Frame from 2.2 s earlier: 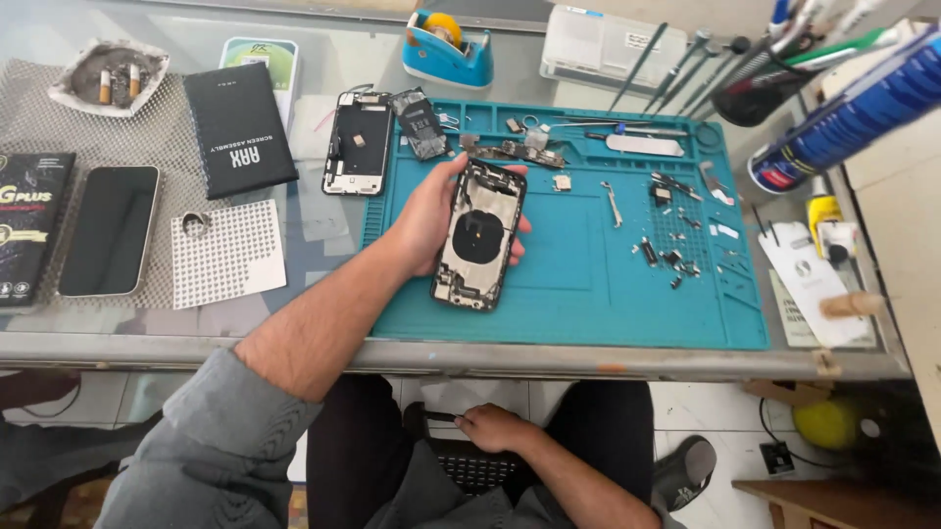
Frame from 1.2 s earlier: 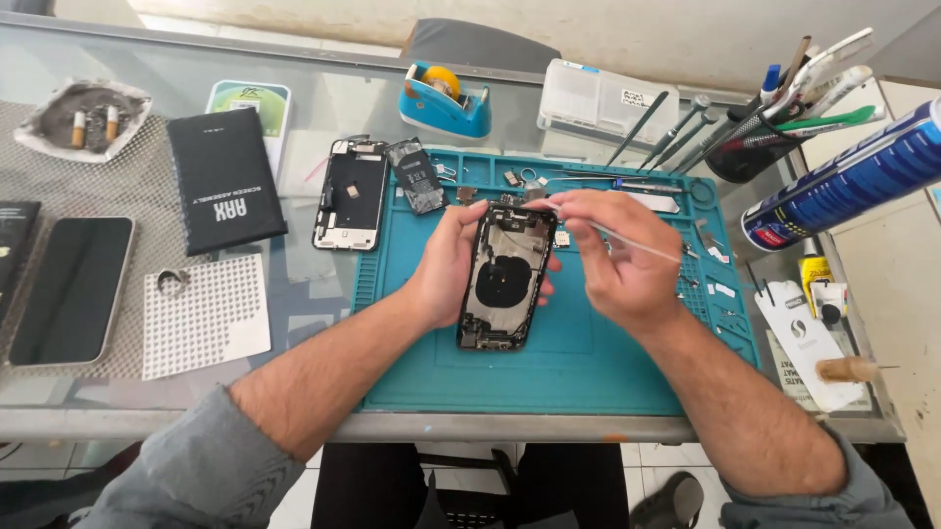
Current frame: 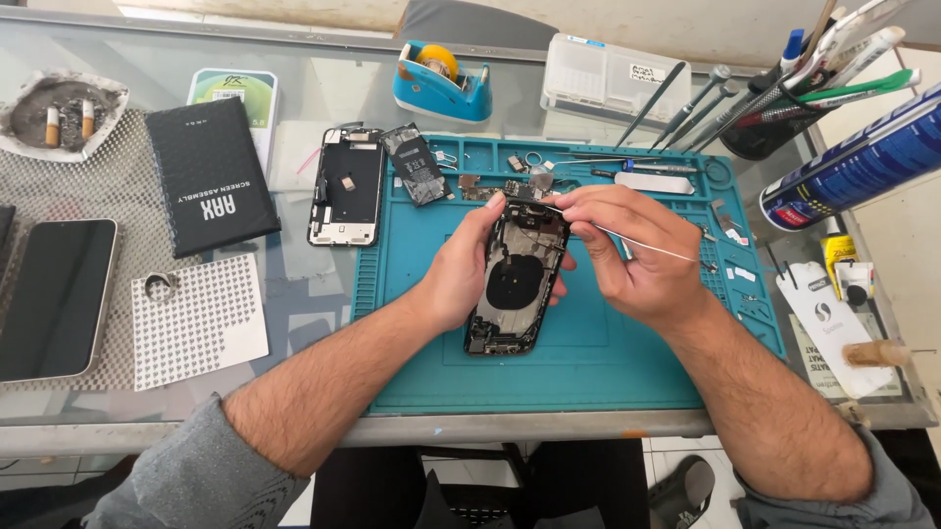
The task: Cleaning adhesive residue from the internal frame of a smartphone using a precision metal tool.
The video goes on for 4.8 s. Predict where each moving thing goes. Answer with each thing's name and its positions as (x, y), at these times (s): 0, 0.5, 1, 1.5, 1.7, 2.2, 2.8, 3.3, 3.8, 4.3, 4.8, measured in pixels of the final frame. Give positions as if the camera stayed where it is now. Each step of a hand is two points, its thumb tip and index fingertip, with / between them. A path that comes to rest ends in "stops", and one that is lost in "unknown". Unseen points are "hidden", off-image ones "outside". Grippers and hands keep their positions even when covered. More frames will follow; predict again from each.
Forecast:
left hand: (511, 204)/(567, 220) (507, 201)/(568, 234) (517, 209)/(568, 236) (508, 197)/(570, 237) (513, 200)/(572, 237) (495, 192)/(565, 244) (510, 203)/(555, 216) (500, 198)/(561, 244) (512, 212)/(559, 239) (511, 205)/(558, 247) (512, 208)/(562, 241)

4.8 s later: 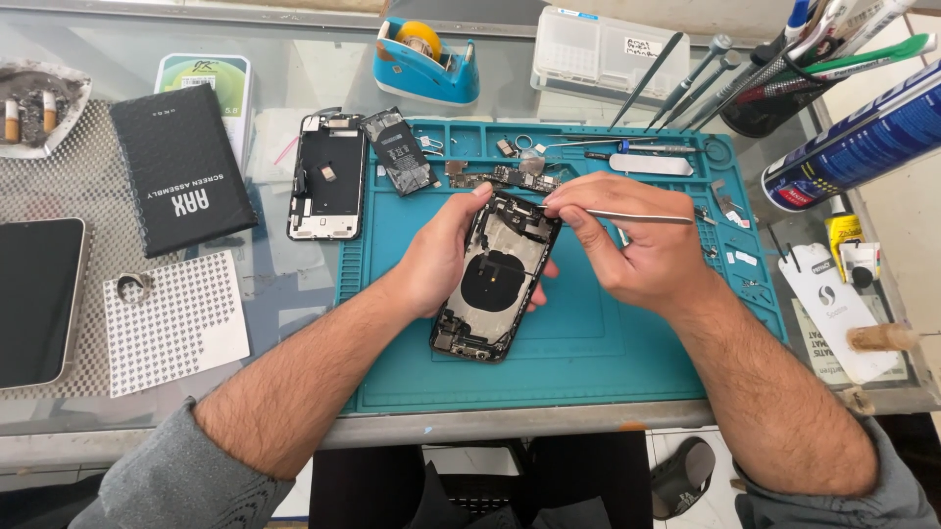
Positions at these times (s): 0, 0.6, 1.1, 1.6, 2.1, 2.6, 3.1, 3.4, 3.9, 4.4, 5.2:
thin metal scraping tool: (612, 215) (606, 225) (604, 231) (607, 225) (604, 232) (648, 199) (599, 222) (599, 207) (566, 213) (548, 223) (544, 224)
left hand: (500, 196)/(554, 229) (499, 190)/(555, 223) (508, 191)/(547, 201) (496, 183)/(553, 238) (501, 184)/(554, 233) (499, 180)/(557, 223) (469, 173)/(542, 201) (451, 189)/(534, 180) (458, 181)/(528, 181) (462, 171)/(486, 169) (464, 164)/(502, 160)
right hand: (562, 205)/(551, 211) (551, 215)/(545, 215) (553, 216)/(545, 216) (554, 213)/(548, 208) (549, 221)/(544, 217) (597, 183)/(589, 180) (562, 208)/(562, 201) (577, 211)/(578, 196) (566, 220)/(553, 201) (554, 223)/(532, 212) (551, 230)/(529, 217)

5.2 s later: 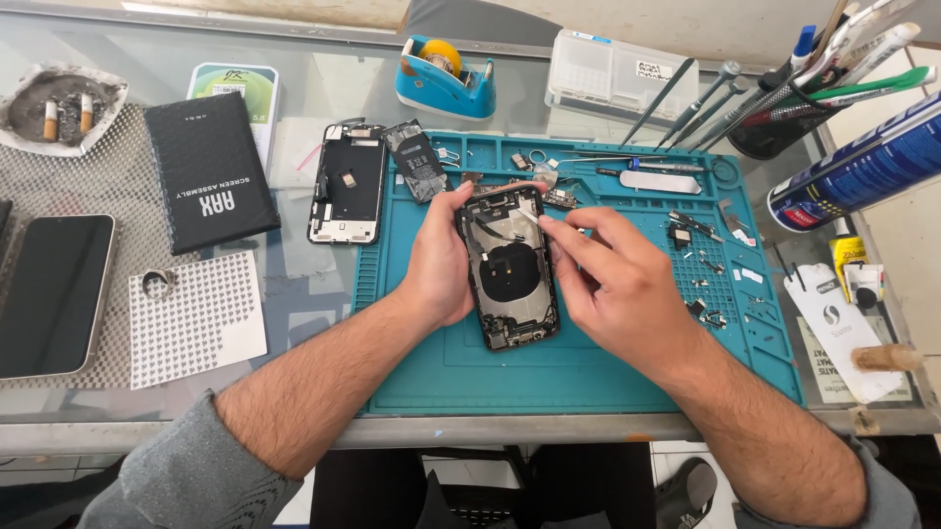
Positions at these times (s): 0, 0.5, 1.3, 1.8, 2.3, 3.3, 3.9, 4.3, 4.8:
open smartphone housing: (510, 269) (511, 272) (509, 269) (510, 267) (511, 269) (509, 270) (512, 299) (516, 269) (518, 260)
thin metal scraping tool: (559, 234) (553, 240) (562, 229) (566, 230) (573, 231) (574, 232) (628, 221) (663, 214) (639, 323)
left hand: (483, 174)/(517, 172) (490, 177)/(512, 171) (483, 178)/(519, 179) (482, 185)/(534, 184) (489, 185)/(536, 184) (485, 187)/(542, 193) (507, 217)/(556, 227) (455, 159)/(545, 210) (544, 301)/(506, 235)
right hand: (565, 240)/(544, 226) (557, 240)/(537, 231) (567, 233)/(548, 221) (569, 230)/(550, 215) (571, 227)/(552, 212) (572, 228)/(554, 214) (568, 226)/(556, 239) (614, 243)/(595, 234) (575, 333)/(573, 320)

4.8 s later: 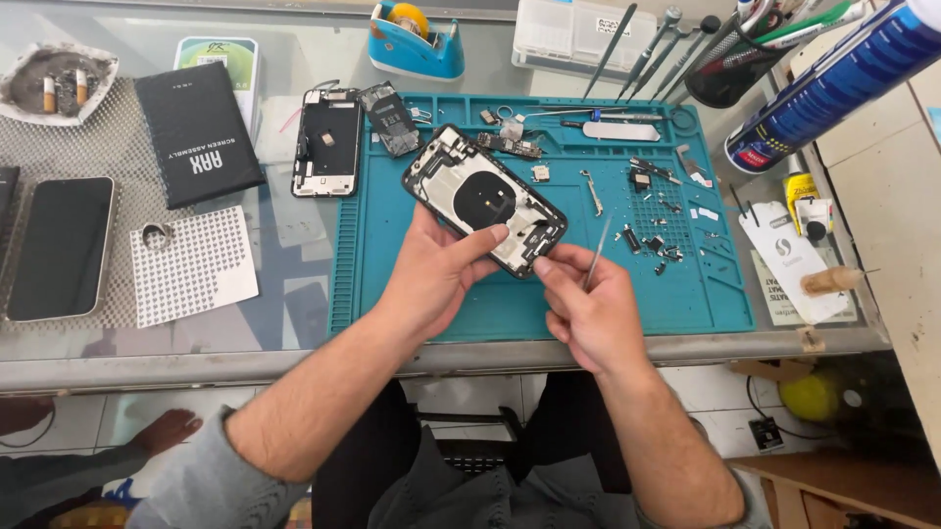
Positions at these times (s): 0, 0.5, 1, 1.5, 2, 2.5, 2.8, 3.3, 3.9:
open smartphone housing: (484, 201) (495, 194) (502, 199) (503, 198) (505, 199) (507, 199) stops
thin metal scraping tool: (597, 254) (590, 250) (586, 305) (560, 314) stops
left hand: (506, 233)/(472, 179) (498, 225)/(491, 167) (490, 231)/(499, 163) (491, 230)/(504, 169) (494, 230)/(509, 168) stops
right hand: (540, 267)/(539, 257) (590, 268)/(608, 224) (562, 303)/(547, 288) (540, 303)/(540, 296) (538, 300)/(536, 297) stops

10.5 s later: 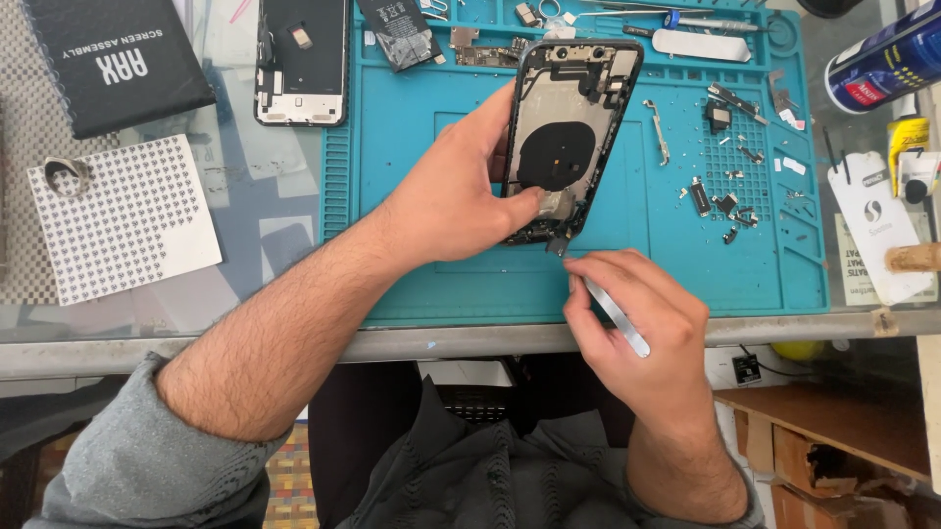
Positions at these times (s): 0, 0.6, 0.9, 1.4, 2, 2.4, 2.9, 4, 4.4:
thin metal scraping tool: (604, 303) (616, 299) (616, 297) (598, 303) (619, 290) (621, 287) (622, 292) (574, 297) (563, 304)
right hand: (582, 274)/(569, 267) (582, 273)/(580, 268) (581, 270)/(579, 264) (571, 273)/(568, 267) (577, 267)/(576, 259) (577, 268)/(573, 259) (579, 270)/(580, 262) (535, 286)/(540, 271) (527, 284)/(533, 278)

